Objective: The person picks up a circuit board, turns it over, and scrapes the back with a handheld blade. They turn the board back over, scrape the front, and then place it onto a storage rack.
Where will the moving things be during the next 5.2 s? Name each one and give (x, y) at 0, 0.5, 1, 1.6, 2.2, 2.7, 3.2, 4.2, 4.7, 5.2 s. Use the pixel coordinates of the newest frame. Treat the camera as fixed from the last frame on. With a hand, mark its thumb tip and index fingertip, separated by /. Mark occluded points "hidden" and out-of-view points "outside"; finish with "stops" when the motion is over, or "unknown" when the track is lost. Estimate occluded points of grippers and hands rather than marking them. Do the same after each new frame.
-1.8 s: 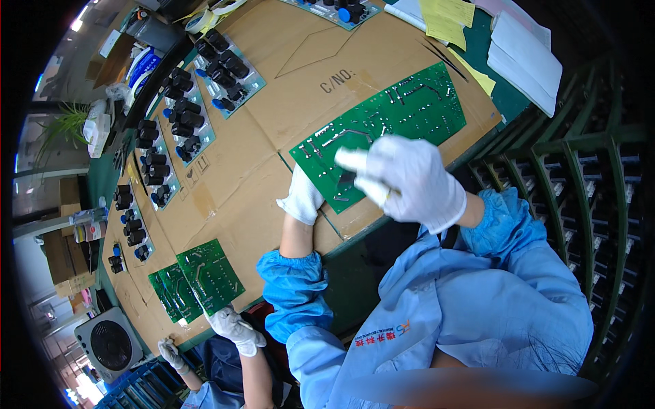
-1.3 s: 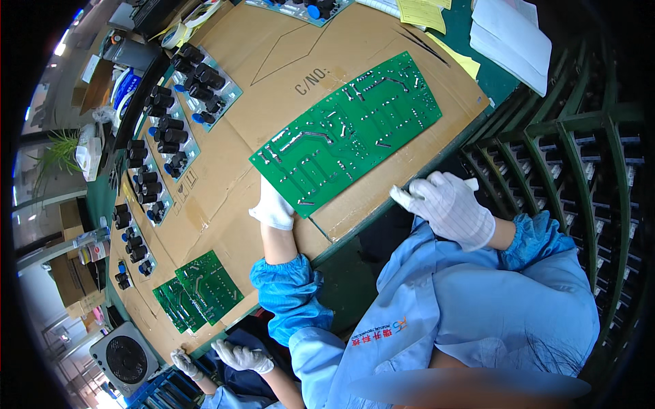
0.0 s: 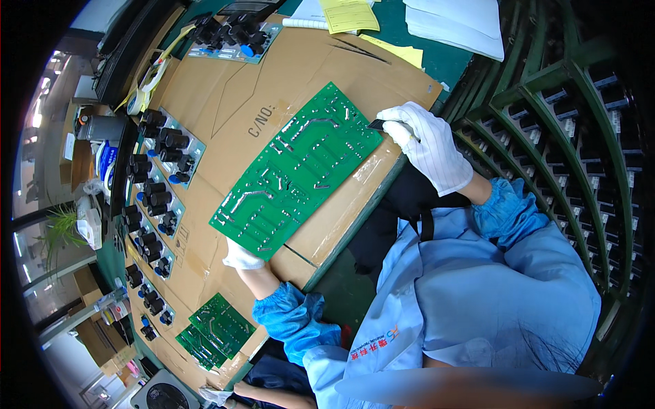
large green circuit board with black capacitors: (297, 170) (299, 169) (297, 170) (297, 172) (300, 193) (304, 193) (299, 187) (269, 230) stops
scraper blade with white wrapped handle: (394, 130) (394, 123) (391, 109) (380, 107) (359, 135) (362, 132) (364, 131) (351, 197) (359, 201) (360, 196)
left hand: (243, 227)/(244, 218) (238, 227)/(245, 216) (236, 218)/(245, 205) (235, 210)/(247, 199) (236, 215)/(246, 203) (237, 213)/(247, 201) (220, 212)/(234, 191) (195, 223)/(212, 205) (190, 230)/(208, 213) (185, 243)/(201, 220)
right hand: (390, 128)/(388, 120) (377, 128)/(379, 111) (372, 112)/(363, 114) (368, 111)/(368, 130) (349, 123)/(326, 126) (347, 123)/(328, 129) (347, 119)/(319, 117) (335, 202)/(293, 178) (344, 209)/(308, 181) (339, 198)/(301, 162)

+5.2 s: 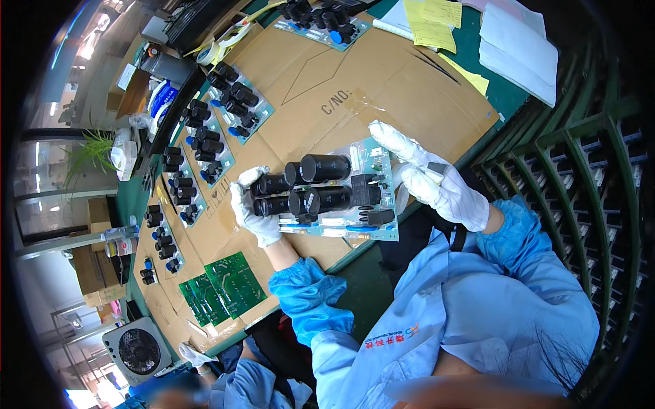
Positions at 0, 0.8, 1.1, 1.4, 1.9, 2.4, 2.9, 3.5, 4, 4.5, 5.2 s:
scraper blade with white wrapped handle: (424, 181) (426, 188) (428, 186) (432, 177) (434, 161) (437, 152) (435, 145) (435, 148) (434, 156) (437, 149) (433, 145)
left hand: (230, 190)/(254, 173) (223, 200)/(247, 179) (222, 201)/(246, 181) (226, 201)/(249, 181) (230, 197)/(257, 177) (229, 199)/(256, 179) (235, 203)/(259, 180) (234, 199)/(258, 179) (228, 209)/(250, 184) (230, 209)/(252, 184) (235, 204)/(256, 183)
right hand: (407, 177)/(379, 139) (406, 184)/(375, 137) (408, 185)/(379, 138) (409, 172)/(386, 130) (416, 150)/(391, 115) (419, 141)/(394, 107) (416, 137)/(395, 110) (418, 138)/(397, 103) (416, 142)/(390, 110) (418, 136)/(396, 105) (414, 132)/(389, 112)

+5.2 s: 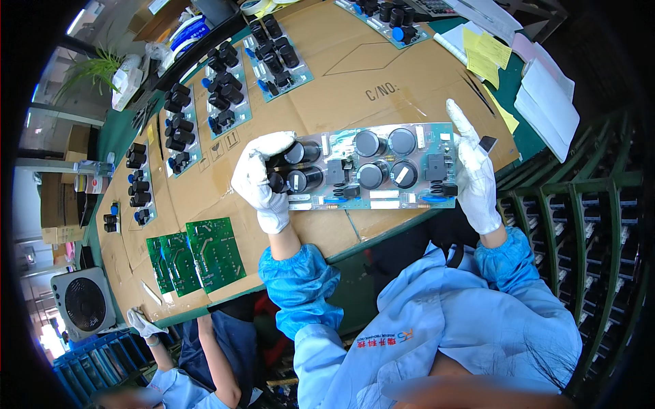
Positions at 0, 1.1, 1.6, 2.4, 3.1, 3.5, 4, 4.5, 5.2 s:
scraper blade with white wrapped handle: (477, 160) (476, 158) (474, 158) (468, 164) (467, 164) (461, 166) (462, 168) stops
left hand: (254, 158)/(281, 142) (259, 147)/(289, 137) (262, 146)/(291, 137) (272, 132)/(298, 133) (281, 130)/(301, 132) (279, 130)/(300, 131) stops
right hand: (467, 142)/(442, 117) (464, 140)/(451, 113) (465, 141)/(445, 113) (466, 139)/(440, 118) (459, 159)/(435, 119) (453, 172)/(445, 154) (454, 173)/(448, 158) (455, 177)/(447, 156) (452, 163)/(443, 126)

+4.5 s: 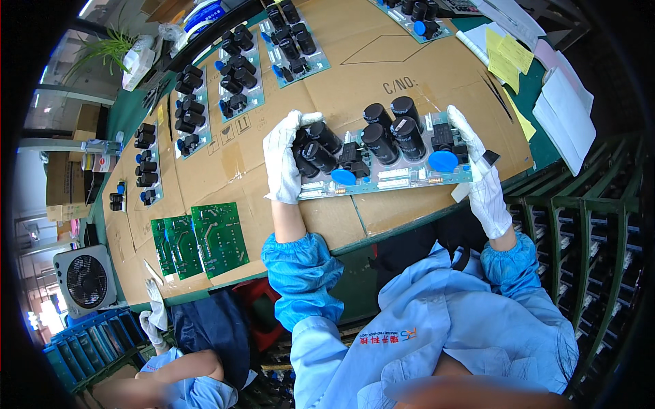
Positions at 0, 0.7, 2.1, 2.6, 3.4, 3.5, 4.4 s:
large green circuit board with black capacitors: (378, 157) (379, 160) (383, 125) (381, 125) (390, 125) stops
scraper blade with white wrapped handle: (477, 175) (475, 177) (474, 146) (471, 147) (485, 142) (485, 145) (379, 164)
left hand: (293, 116)/(314, 118) (289, 117)/(310, 117) (287, 106)/(334, 122) (285, 108)/(338, 128) (298, 109)/(329, 104) (298, 108)/(328, 103) (297, 112)/(319, 106)
right hand: (469, 179)/(462, 158) (468, 166)/(462, 128) (468, 120)/(459, 123) (466, 121)/(459, 120) (497, 117)/(484, 101) (482, 122)/(474, 102) (378, 163)/(369, 141)

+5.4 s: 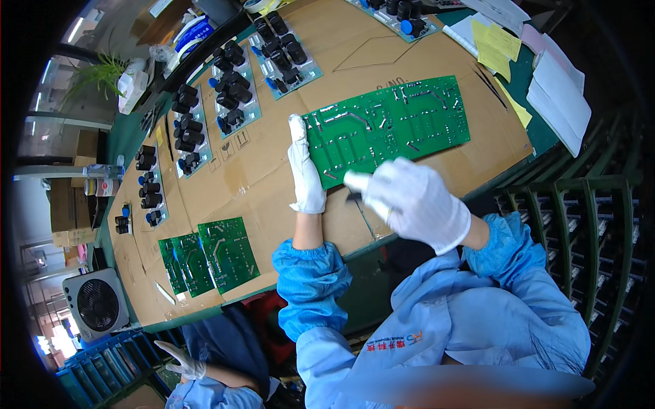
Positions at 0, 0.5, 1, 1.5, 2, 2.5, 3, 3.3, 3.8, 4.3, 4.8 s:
scraper blade with white wrapped handle: (375, 204) (441, 161) (486, 132) (482, 135) stops
left hand: (292, 127)/(315, 117) (289, 130)/(295, 116) (283, 132)/(290, 118) (283, 135)/(279, 123) (271, 137)/(285, 122) (271, 135)/(289, 122) (271, 135)/(289, 122) (271, 133)/(291, 121) (269, 136)/(286, 122) (271, 133)/(293, 119) (271, 132)/(292, 118)
right hand: (374, 203)/(356, 185) (421, 137)/(427, 109) (475, 113)/(462, 109) (470, 117)/(460, 115) (468, 121)/(457, 117) stops

